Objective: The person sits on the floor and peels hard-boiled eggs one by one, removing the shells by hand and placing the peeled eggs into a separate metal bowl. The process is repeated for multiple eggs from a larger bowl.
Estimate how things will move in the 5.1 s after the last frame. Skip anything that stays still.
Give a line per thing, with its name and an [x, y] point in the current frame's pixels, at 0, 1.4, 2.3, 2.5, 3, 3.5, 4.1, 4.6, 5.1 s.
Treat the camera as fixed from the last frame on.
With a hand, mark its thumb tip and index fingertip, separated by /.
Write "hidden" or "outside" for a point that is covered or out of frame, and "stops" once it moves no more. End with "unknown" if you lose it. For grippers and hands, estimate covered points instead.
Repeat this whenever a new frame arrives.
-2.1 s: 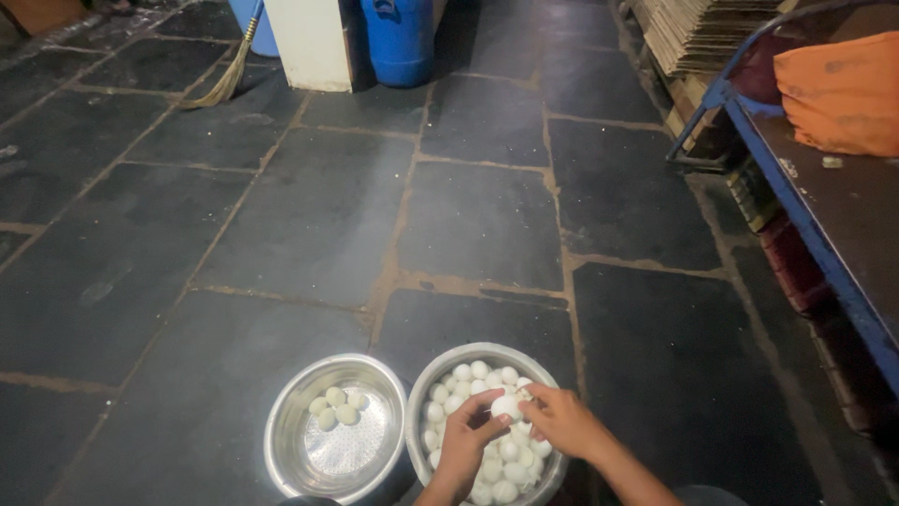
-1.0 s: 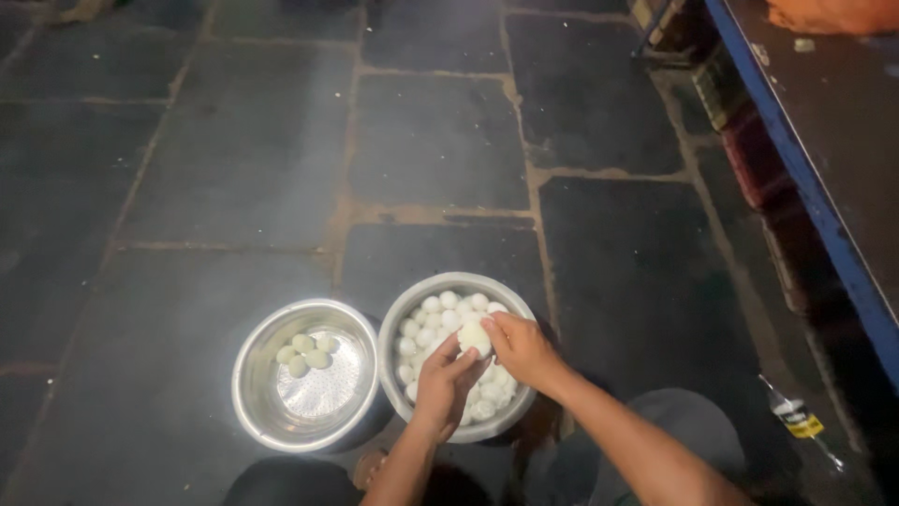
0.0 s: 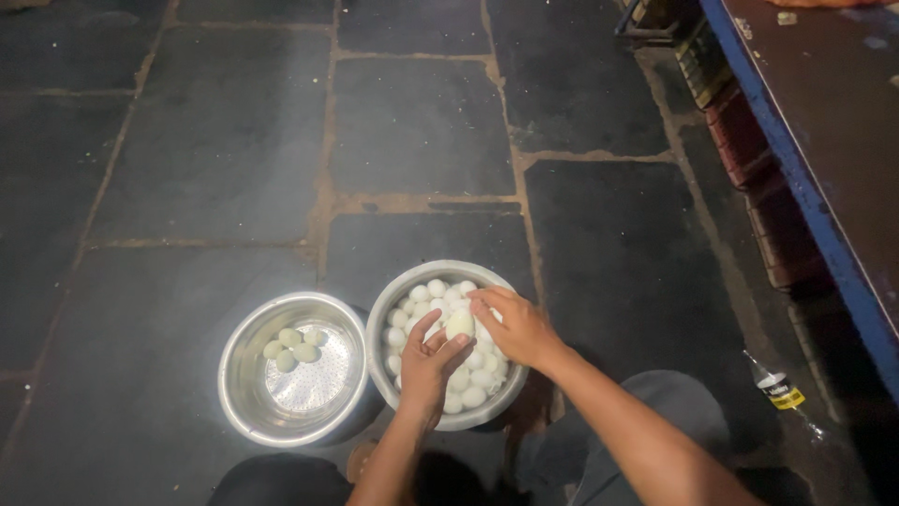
white boiled egg: [459, 327] [450, 325] [458, 326] [466, 322] [460, 327] [454, 329] [417, 343] [358, 384] [322, 377]
left hand: [462, 339]/[442, 311] [465, 336]/[458, 309] [454, 330]/[436, 305] [459, 331]/[439, 304] [461, 338]/[440, 305] [456, 332]/[434, 306] [409, 322]/[415, 315] [336, 394]/[369, 380] [365, 359]/[385, 357]
right hand: [475, 308]/[470, 297] [479, 306]/[475, 304] [474, 317]/[477, 301] [483, 308]/[484, 290] [475, 321]/[469, 306] [476, 318]/[467, 300] [499, 358]/[489, 324] [487, 412]/[493, 393] [474, 406]/[481, 387]

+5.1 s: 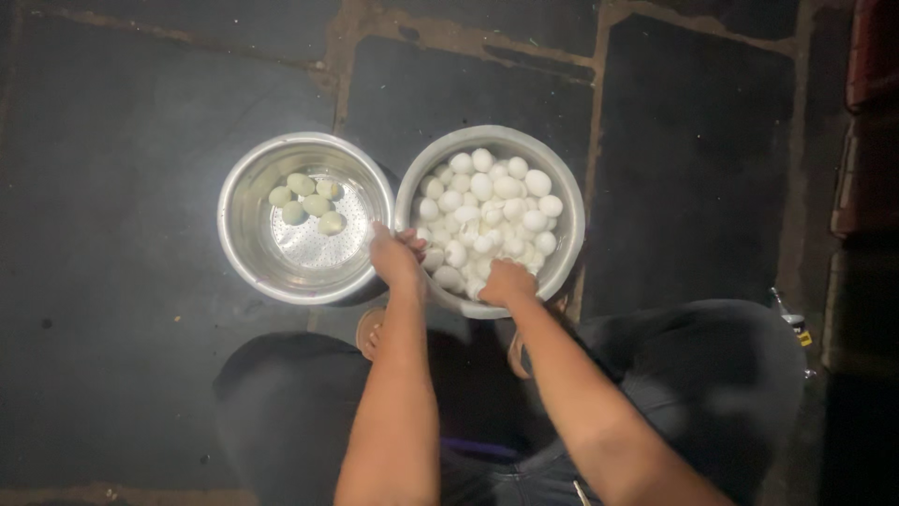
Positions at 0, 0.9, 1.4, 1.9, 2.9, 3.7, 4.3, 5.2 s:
white boiled egg: hidden [527, 241] [541, 255] [518, 233] [529, 235] [521, 244] [375, 226] [318, 255]
left hand: [376, 226]/[396, 225] [510, 234]/[522, 220] [526, 248]/[539, 228] [499, 229]/[512, 210] [559, 266]/[538, 211] [543, 259]/[526, 211] [353, 220]/[382, 224] [443, 215]/[456, 223]
right hand: [485, 293]/[495, 274] [534, 270]/[526, 223] [526, 283]/[545, 251] [555, 252]/[549, 227] [544, 236]/[550, 202] [549, 234]/[560, 216] [532, 270]/[534, 264] [495, 284]/[502, 278]

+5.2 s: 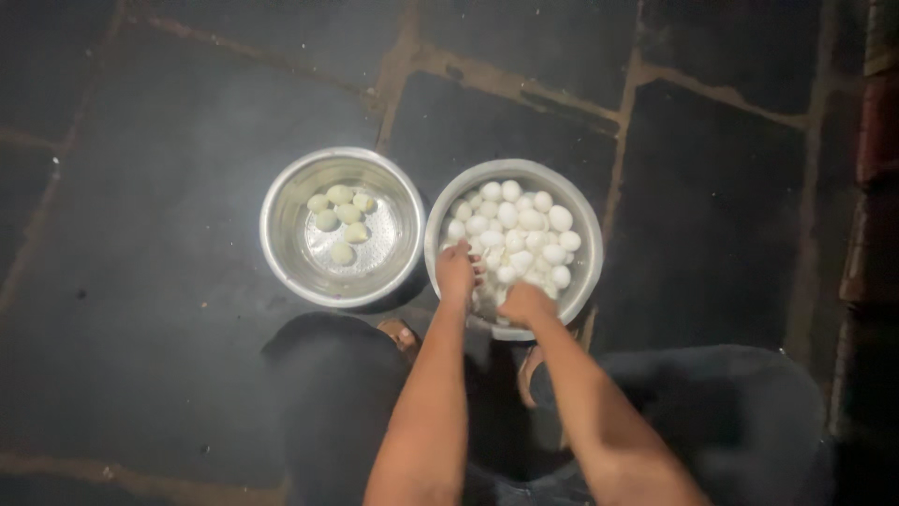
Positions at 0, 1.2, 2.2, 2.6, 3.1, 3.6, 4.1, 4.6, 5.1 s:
white boiled egg: hidden [582, 296] [564, 290] [574, 292] [571, 298] [569, 293] [574, 302] [577, 283] [568, 283]
left hand: [463, 239]/[473, 248] [583, 292]/[590, 261] [573, 288]/[553, 262] [572, 285]/[567, 265] [578, 295]/[581, 264] [565, 294]/[562, 272] [587, 319]/[559, 255] [579, 303]/[577, 264] [579, 306]/[565, 252]
right hand: [504, 309]/[510, 304] [576, 316]/[594, 280] [589, 294]/[591, 287] [604, 298]/[600, 281] [608, 284]/[604, 268] [599, 293]/[598, 286] [595, 298]/[588, 271] [609, 275]/[594, 269] [596, 274]/[582, 268]

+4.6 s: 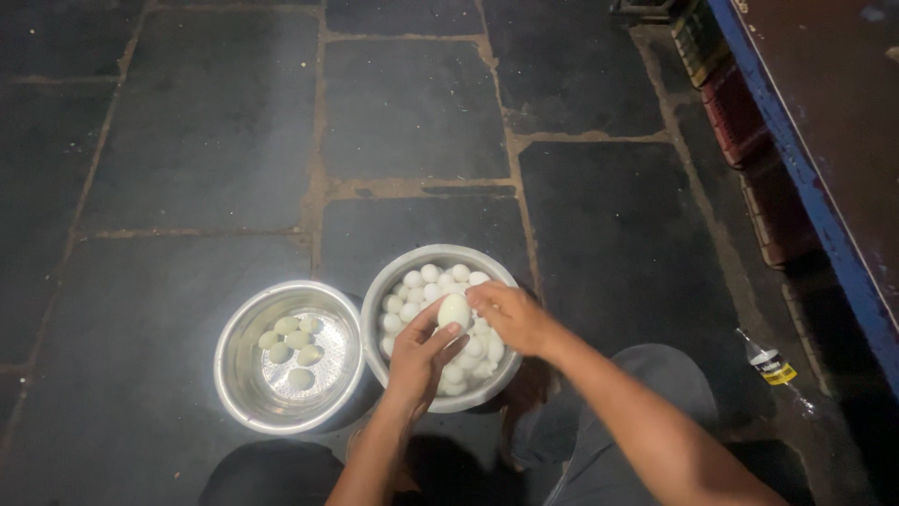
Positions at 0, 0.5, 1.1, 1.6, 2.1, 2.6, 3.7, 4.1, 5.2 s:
white boiled egg: [454, 313] [444, 315] [438, 313] [436, 315] [434, 314] [427, 320] [414, 322] [399, 319] [416, 319]
left hand: [455, 327]/[453, 299] [456, 330]/[442, 294] [454, 325]/[438, 298] [459, 329]/[445, 299] [462, 331]/[448, 301] [461, 330]/[449, 304] [420, 317]/[436, 301] [406, 314]/[414, 303] [431, 315]/[442, 306]
right hand: [474, 299]/[468, 299] [458, 301]/[453, 301] [457, 308]/[465, 298] [462, 306]/[472, 294] [468, 308]/[480, 294] [465, 304]/[472, 287] [485, 290]/[491, 279] [482, 306]/[482, 297] [457, 333]/[456, 320]

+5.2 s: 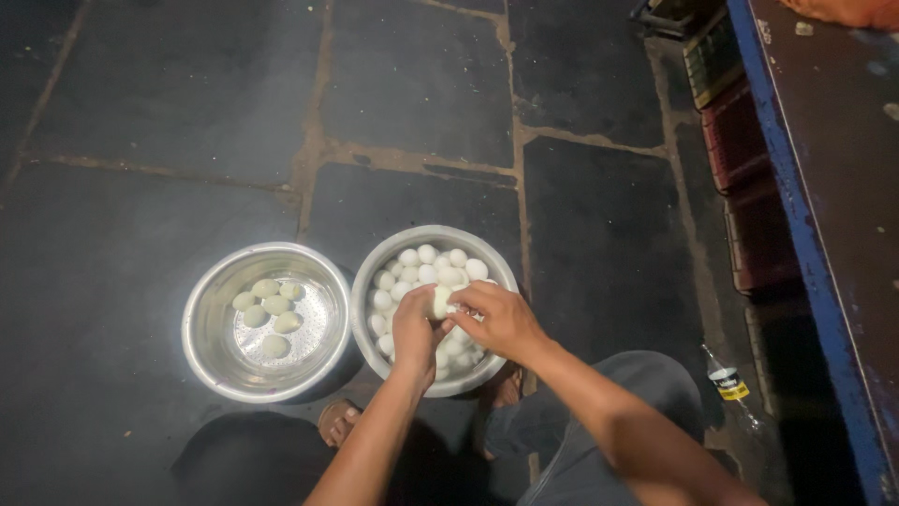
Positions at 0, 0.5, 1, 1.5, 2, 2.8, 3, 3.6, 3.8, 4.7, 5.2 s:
white boiled egg: [441, 301] [433, 302] [415, 296] [405, 290] [436, 300] [469, 311] [461, 292] [285, 333] stops
left hand: [425, 293]/[435, 286] [422, 283]/[432, 283] [392, 280]/[413, 284] [381, 286]/[404, 290] [421, 340]/[422, 330] [435, 323]/[418, 325] [433, 317]/[420, 325] [451, 342]/[448, 326] [435, 335]/[441, 344] [467, 312]/[475, 297] [460, 316]/[454, 300]
right hand: [454, 315]/[453, 302] [456, 326]/[458, 316] [476, 312]/[475, 303] [452, 315]/[454, 312] [456, 374]/[455, 368] [466, 314]/[458, 327] [470, 297]/[452, 306] [383, 316]/[375, 308] [406, 321]/[396, 295] [472, 338]/[468, 297] [480, 323]/[475, 315]

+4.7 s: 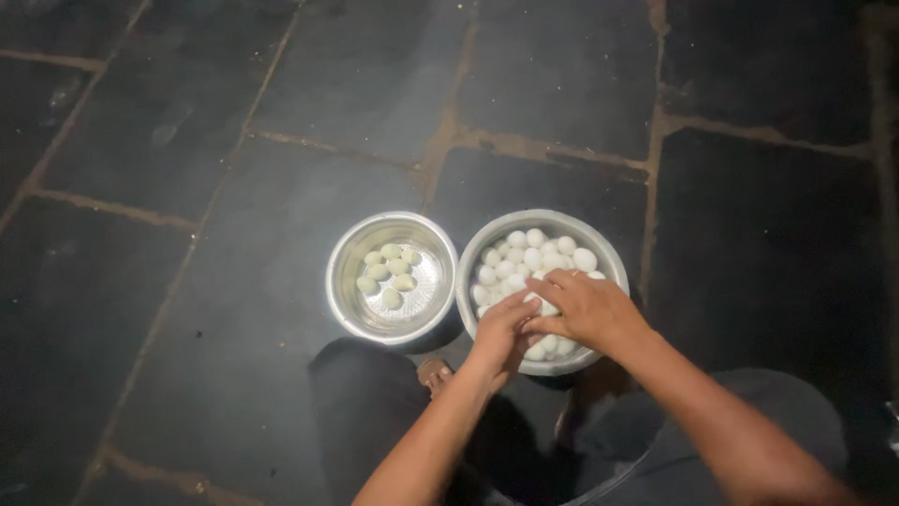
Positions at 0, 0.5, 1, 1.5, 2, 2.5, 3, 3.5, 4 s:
white boiled egg: [541, 305] [532, 308] [536, 309] [539, 307] [533, 309] [535, 296] [539, 294] [534, 290] [538, 286]
left hand: [533, 300]/[546, 289] [527, 304]/[526, 290] [519, 301]/[526, 295] [527, 301]/[533, 290] [533, 305]/[535, 294] [543, 305]/[533, 287] [541, 308]/[534, 287] [541, 306]/[528, 284] [531, 303]/[532, 269]
right hand: [533, 323]/[535, 286] [541, 311]/[541, 305] [557, 294]/[555, 291] [548, 298]/[544, 288] [543, 303]/[541, 292] [555, 287]/[551, 285] [569, 269]/[560, 265] [551, 284]/[548, 282] [552, 279]/[556, 275]

